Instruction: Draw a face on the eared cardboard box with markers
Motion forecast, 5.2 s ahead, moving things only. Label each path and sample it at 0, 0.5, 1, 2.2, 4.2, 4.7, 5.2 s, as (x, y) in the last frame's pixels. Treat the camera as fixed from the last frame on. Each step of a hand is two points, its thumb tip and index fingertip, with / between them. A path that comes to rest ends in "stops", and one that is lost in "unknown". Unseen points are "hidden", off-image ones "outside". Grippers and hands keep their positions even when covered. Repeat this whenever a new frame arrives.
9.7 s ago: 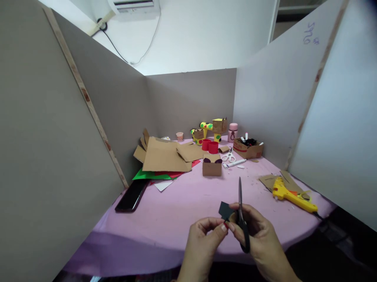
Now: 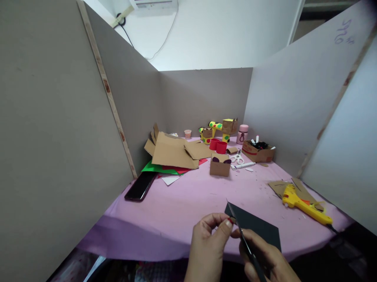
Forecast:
black-handled scissors: hidden hidden (253, 238) (264, 224) hidden hidden (261, 251)
small black paper cutout: (233, 220) (233, 220) (231, 220) (242, 231) (234, 221) (235, 225) (236, 231)
left hand: (234, 219)/(231, 223) (232, 218)/(230, 222) (230, 219)/(230, 224) (239, 231)/(241, 233) (233, 222)/(232, 225) (234, 224)/(233, 227) (234, 231)/(235, 235)

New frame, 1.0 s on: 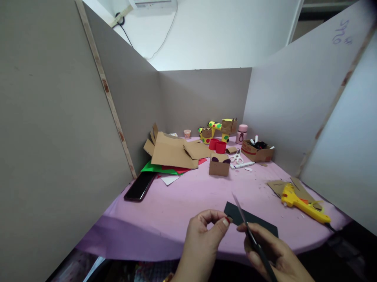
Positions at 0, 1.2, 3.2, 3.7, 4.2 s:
black-handled scissors: (252, 237) (263, 223) hidden hidden (259, 250)
small black paper cutout: (230, 219) (241, 230) (233, 221) (234, 224) (235, 230)
left hand: (229, 218)/(229, 224) (238, 230)/(240, 232) (232, 222)/(231, 224) (233, 223)/(232, 226) (233, 230)/(234, 235)
right hand: (244, 247)/(236, 230) (243, 230)/(250, 214) unknown

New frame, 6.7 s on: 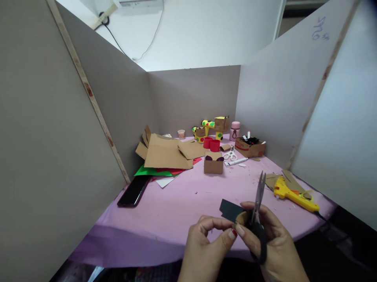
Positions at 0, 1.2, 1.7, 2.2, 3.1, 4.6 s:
black-handled scissors: (257, 217) hidden hidden (254, 242) (235, 188) (226, 169)
small black paper cutout: (234, 228) (226, 231) (226, 232) (226, 228) (219, 190) hidden
cardboard box with purple ears: (213, 164) (213, 164) (213, 164) (213, 164) (213, 164) (211, 153)
left hand: (233, 228)/(232, 231) (223, 231)/(225, 236) (224, 233)/(225, 239) (225, 225)/(222, 232) (220, 191)/(218, 196) (205, 166)/(207, 167)

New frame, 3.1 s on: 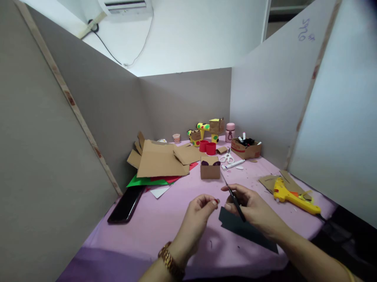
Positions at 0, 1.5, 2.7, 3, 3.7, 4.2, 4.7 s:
black-handled scissors: (234, 199) (224, 175) stops
small black paper cutout: (217, 201) hidden (202, 164) stops
left hand: (219, 202)/(217, 207) (202, 172)/(204, 173) (201, 165)/(200, 166) (201, 166)/(201, 166) (201, 165)/(202, 169) (200, 165)/(198, 167) (200, 162)/(198, 162)
right hand: (224, 204)/(222, 192) (209, 171)/(223, 153) (210, 162)/(216, 163) stops

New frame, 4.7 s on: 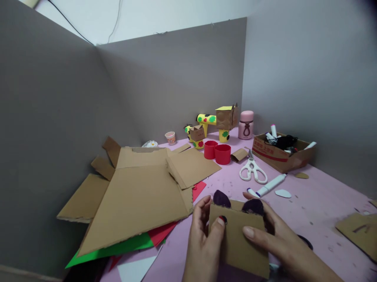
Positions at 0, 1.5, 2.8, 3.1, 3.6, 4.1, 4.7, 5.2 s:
small black paper cutout: (224, 219) (235, 232) (235, 232) (228, 226) (212, 213) (213, 214) (214, 215) (229, 230)
cardboard box with purple ears: (239, 237) (246, 238) (246, 238) (246, 239) (229, 227) (230, 229) (229, 229) (241, 233)
left hand: (219, 214)/(211, 199) (231, 225)/(212, 203) (231, 227)/(212, 204) (223, 222)/(208, 204) (207, 209)/(196, 197) (210, 210)/(196, 198) (209, 210)/(195, 198) (222, 225)/(200, 198)
right hand: (244, 220)/(244, 194) (243, 220)/(252, 191) (240, 225)/(251, 190) (251, 207)/(251, 192) (251, 213)/(248, 191) (246, 222)/(246, 192) (247, 221)/(245, 193) (247, 227)/(253, 189)

